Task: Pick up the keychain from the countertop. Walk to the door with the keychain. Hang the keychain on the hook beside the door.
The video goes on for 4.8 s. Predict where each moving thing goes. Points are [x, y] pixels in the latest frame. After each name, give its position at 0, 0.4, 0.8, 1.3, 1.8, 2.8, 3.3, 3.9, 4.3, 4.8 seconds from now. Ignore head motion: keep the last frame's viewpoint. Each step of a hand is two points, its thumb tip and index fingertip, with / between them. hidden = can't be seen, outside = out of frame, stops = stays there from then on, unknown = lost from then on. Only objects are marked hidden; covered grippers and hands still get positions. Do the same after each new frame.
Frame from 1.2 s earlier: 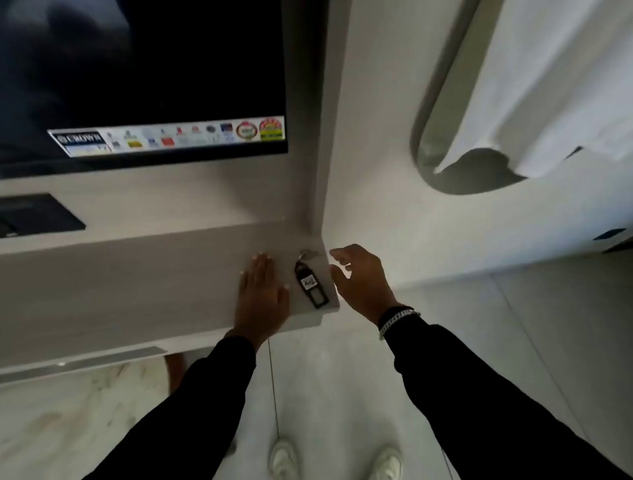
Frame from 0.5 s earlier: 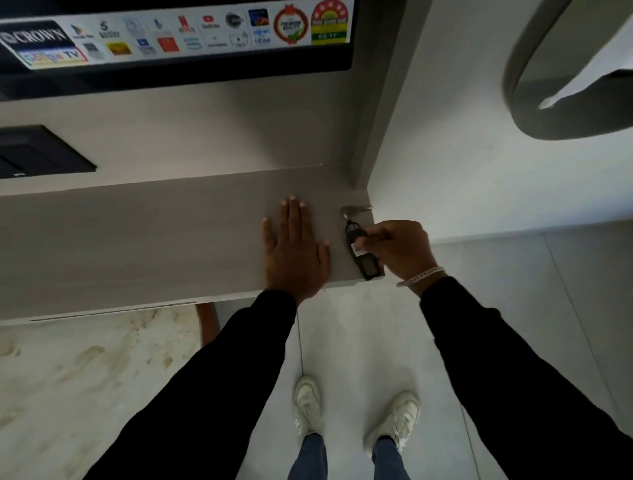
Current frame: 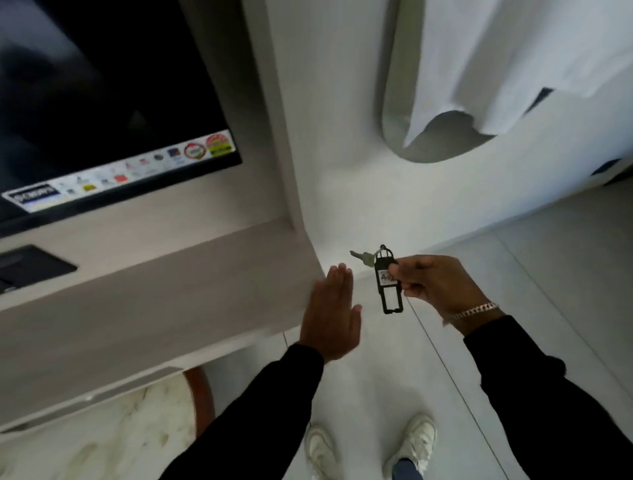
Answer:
black keychain with 402 label and key: [387, 279] outside outside outside outside outside outside outside outside outside
left hand: [356, 310]/[346, 276] [545, 282]/[535, 234] outside outside outside outside outside outside outside outside
right hand: [390, 269]/[390, 269] outside outside outside outside outside outside outside outside outside

